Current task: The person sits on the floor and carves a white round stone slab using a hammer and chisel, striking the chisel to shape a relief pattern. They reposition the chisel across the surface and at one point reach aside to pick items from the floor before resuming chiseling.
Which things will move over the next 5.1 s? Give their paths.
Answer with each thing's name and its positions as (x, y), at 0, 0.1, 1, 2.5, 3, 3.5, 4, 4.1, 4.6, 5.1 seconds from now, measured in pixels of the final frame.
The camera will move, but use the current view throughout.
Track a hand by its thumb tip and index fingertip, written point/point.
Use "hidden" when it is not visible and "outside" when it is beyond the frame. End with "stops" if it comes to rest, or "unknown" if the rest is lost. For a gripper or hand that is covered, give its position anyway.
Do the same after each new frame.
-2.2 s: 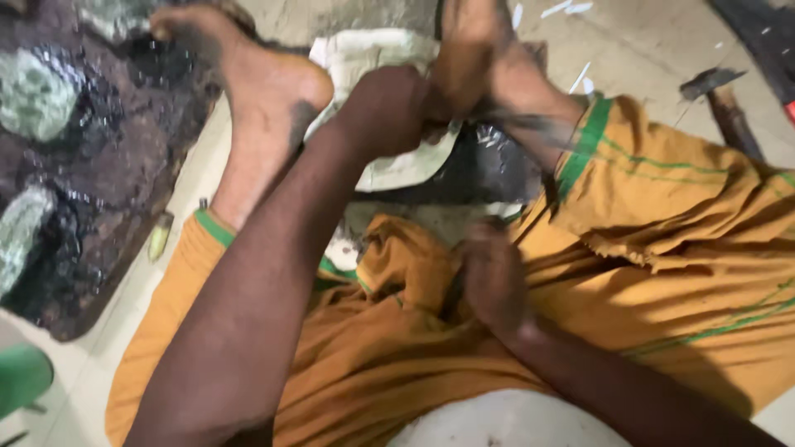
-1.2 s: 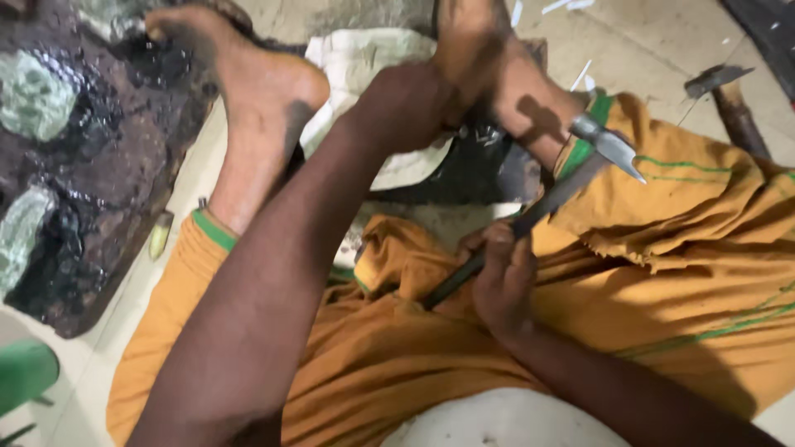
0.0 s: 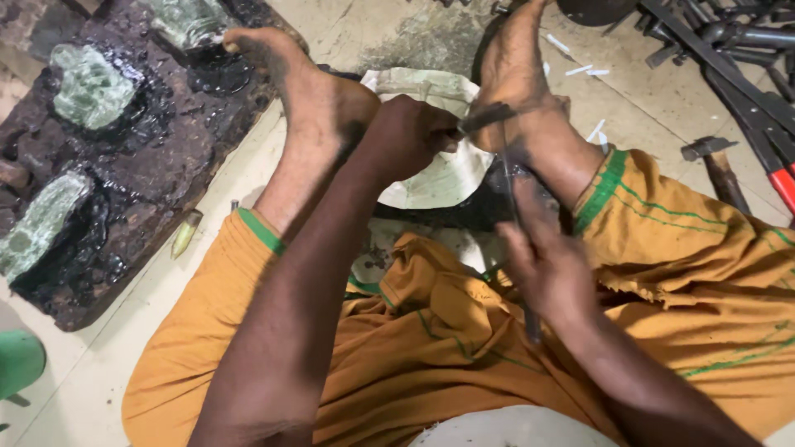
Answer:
dark metal-handled hammer: (515, 205) (529, 202) (510, 198) (580, 223) (582, 226) (550, 234) (628, 184) (576, 191) (485, 152) (342, 136)
small steel chisel: (455, 130) (457, 121) (449, 127) hidden hidden hidden (274, 144) (283, 153) (327, 148) (332, 145)
left hand: (455, 143)/(451, 132) (454, 141)/(452, 130) (444, 141)/(447, 130) (480, 152)/(478, 147) (481, 158)/(487, 152) (483, 165)/(488, 160) (303, 147)/(297, 145) (308, 161)/(302, 154) (335, 150)/(332, 146) (341, 145)/(338, 139)
right hand: (521, 228)/(544, 181) (522, 227)/(544, 179) (508, 229)/(525, 180) (547, 242)/(573, 202) (547, 245)/(575, 211) (525, 255)/(547, 224) (560, 206)/(576, 196) (534, 196)/(541, 187) (512, 196)/(512, 146) (426, 180)/(359, 139)

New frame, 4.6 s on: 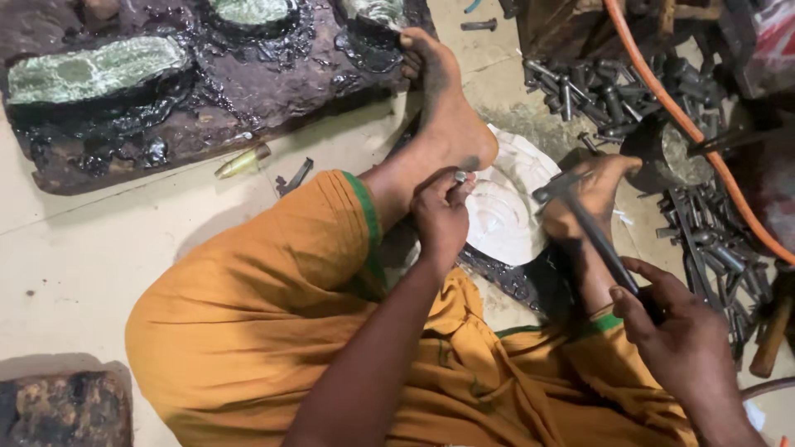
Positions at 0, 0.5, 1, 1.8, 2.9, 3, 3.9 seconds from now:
dark metal-handled hammer: (609, 255) (532, 187) (510, 173) (544, 114) (591, 196) (577, 203) (517, 185)
small steel chisel: (461, 179) (458, 177) (456, 169) (464, 160) (464, 184) stops
left hand: (468, 184)/(465, 179) (466, 182)/(468, 176) (464, 176)/(465, 167) (472, 165)/(474, 164) (471, 192)/(475, 187) (471, 193)/(475, 188) (469, 187)/(470, 182)
right hand: (621, 299)/(633, 261) (597, 258)/(561, 200) (581, 215)/(539, 164) (589, 195)/(561, 150) (632, 261)/(621, 199) (629, 271)/(612, 207) (578, 239)/(542, 184)

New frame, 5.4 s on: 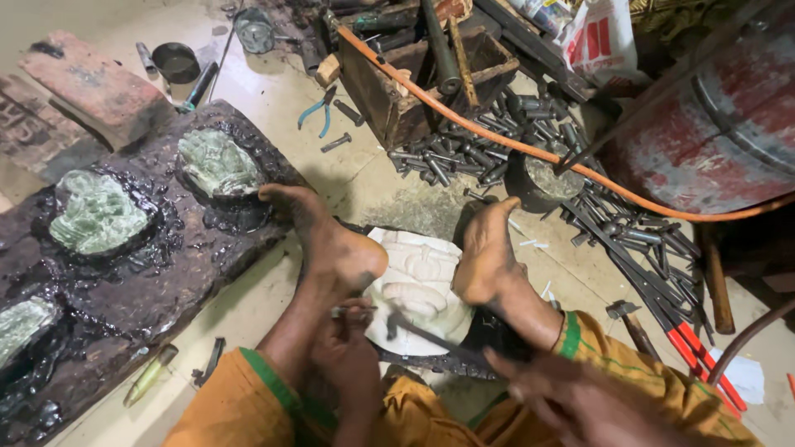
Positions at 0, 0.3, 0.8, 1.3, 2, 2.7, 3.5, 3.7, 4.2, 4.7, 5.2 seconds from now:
small steel chisel: (348, 310) (408, 305) (507, 295) (604, 286) (583, 298) (567, 307) stops
round metal stand with upright rod: (544, 181) (544, 181) (544, 181) (544, 181) (544, 181) (544, 181) (544, 181) (544, 181) (557, 175) (589, 204) (645, 253)
red-handled metal snips: (658, 310) (658, 310) (658, 310) (658, 310) (658, 310) (628, 246) (689, 305) stops
left hand: (356, 307)/(360, 304) (363, 280)/(352, 272) (382, 228)/(309, 178) (411, 300)/(392, 265) (475, 263)/(467, 233) (471, 260)/(470, 233) (461, 263)/(462, 236) (460, 260)/(462, 234) (470, 257)/(472, 231) (470, 253)/(464, 230) (466, 251)/(459, 227)
right hand: (487, 274)/(453, 241) (528, 231)/(479, 207) (534, 205)/(482, 207) (528, 207)/(479, 207) (586, 273)/(578, 265) (635, 249)/(648, 226) (561, 204)/(604, 182) (564, 198)/(599, 171) (554, 162)/(556, 152) (584, 206)/(584, 183) (658, 311)/(676, 294)

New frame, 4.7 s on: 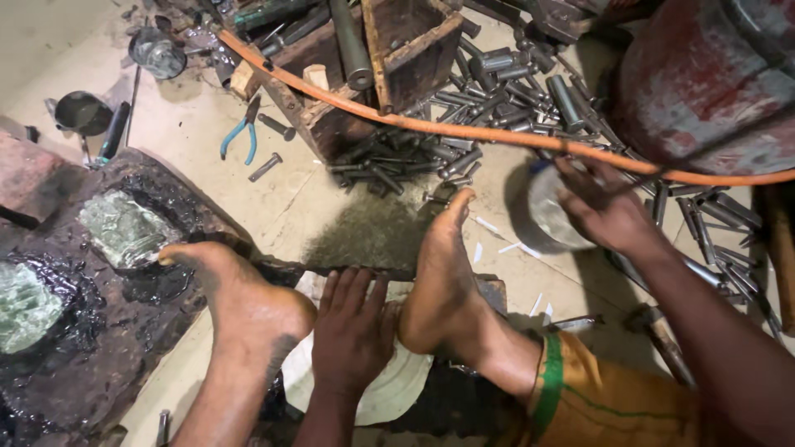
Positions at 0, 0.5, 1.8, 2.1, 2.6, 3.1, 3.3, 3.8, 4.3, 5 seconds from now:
round metal stand with upright rod: (565, 205) (664, 277) stops
orange gas hose: (484, 134) (484, 134) (484, 134) (484, 134) (484, 134) (484, 134) (484, 134) (484, 134) (484, 134) (501, 159)
left hand: (394, 307)/(383, 278) (385, 308)/(374, 276) (370, 307)/(364, 274) (373, 307)/(366, 275) (374, 310)/(367, 275) (366, 312)/(356, 275) (364, 312)/(355, 277) (365, 314)/(355, 279) (366, 312)/(360, 279) (377, 307)/(374, 274)
right hand: (567, 201)/(566, 166) (694, 322)/(721, 296) (513, 160)/(536, 116) (421, 173)/(434, 140) (385, 172)/(381, 149) (457, 199)/(444, 185) (482, 204)/(454, 179) (406, 207)/(402, 194) (401, 244)/(370, 218) (654, 140)/(648, 134)

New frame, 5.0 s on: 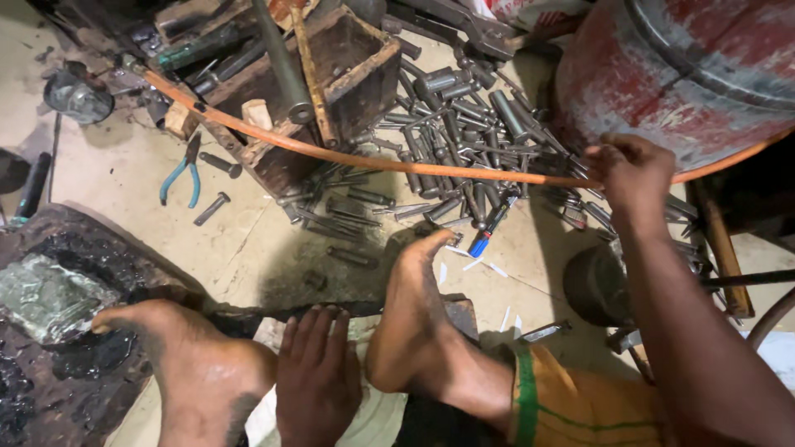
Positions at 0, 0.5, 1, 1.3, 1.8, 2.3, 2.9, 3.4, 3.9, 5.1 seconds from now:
orange gas hose: (460, 171) (459, 205) (464, 229) (458, 202) (466, 213) (452, 198) (460, 228) (456, 213) (453, 202) (422, 169)
wooden toolbox with tools: (298, 106) (298, 106) (298, 106) (298, 106) (298, 106) (298, 106) (298, 106) (298, 106) (298, 106) (274, 76)
right hand: (600, 145)/(595, 139) (455, 218)/(472, 183) (485, 248)/(476, 224) (518, 183)/(502, 141) (555, 216)/(547, 200) (563, 222)/(555, 183) (514, 213)/(529, 204) (501, 191)/(510, 179) (497, 189)/(506, 167) (283, 131)/(315, 76)

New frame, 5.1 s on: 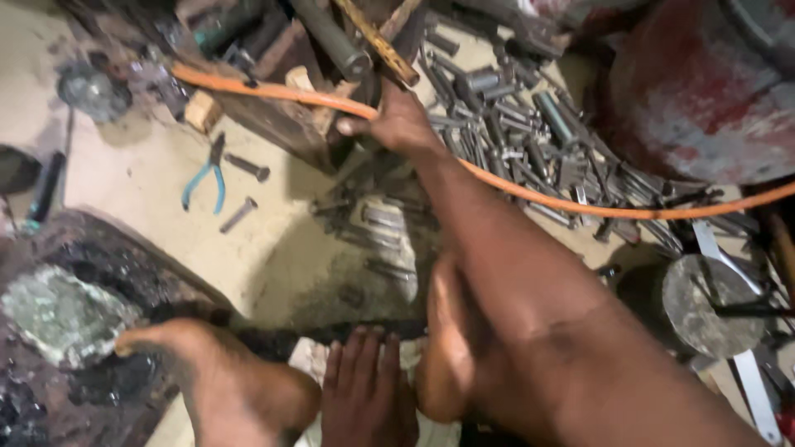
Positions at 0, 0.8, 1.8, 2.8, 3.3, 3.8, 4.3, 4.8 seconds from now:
orange gas hose: (478, 174) (430, 128) (483, 196) (471, 197) stops
left hand: (403, 371)/(392, 333) (397, 384)/(381, 340) (399, 383)/(388, 343) (398, 379)/(388, 342) (394, 382)/(386, 340) (394, 382)/(386, 340) (399, 381)/(391, 343) (388, 380)/(382, 341)
right hand: (331, 130)/(366, 69) (472, 114)/(491, 103) (482, 199)/(470, 172) (367, 148)/(379, 124) (542, 133)/(586, 102) (434, 176)/(449, 141) (474, 188)/(471, 165) (544, 228)/(545, 188)

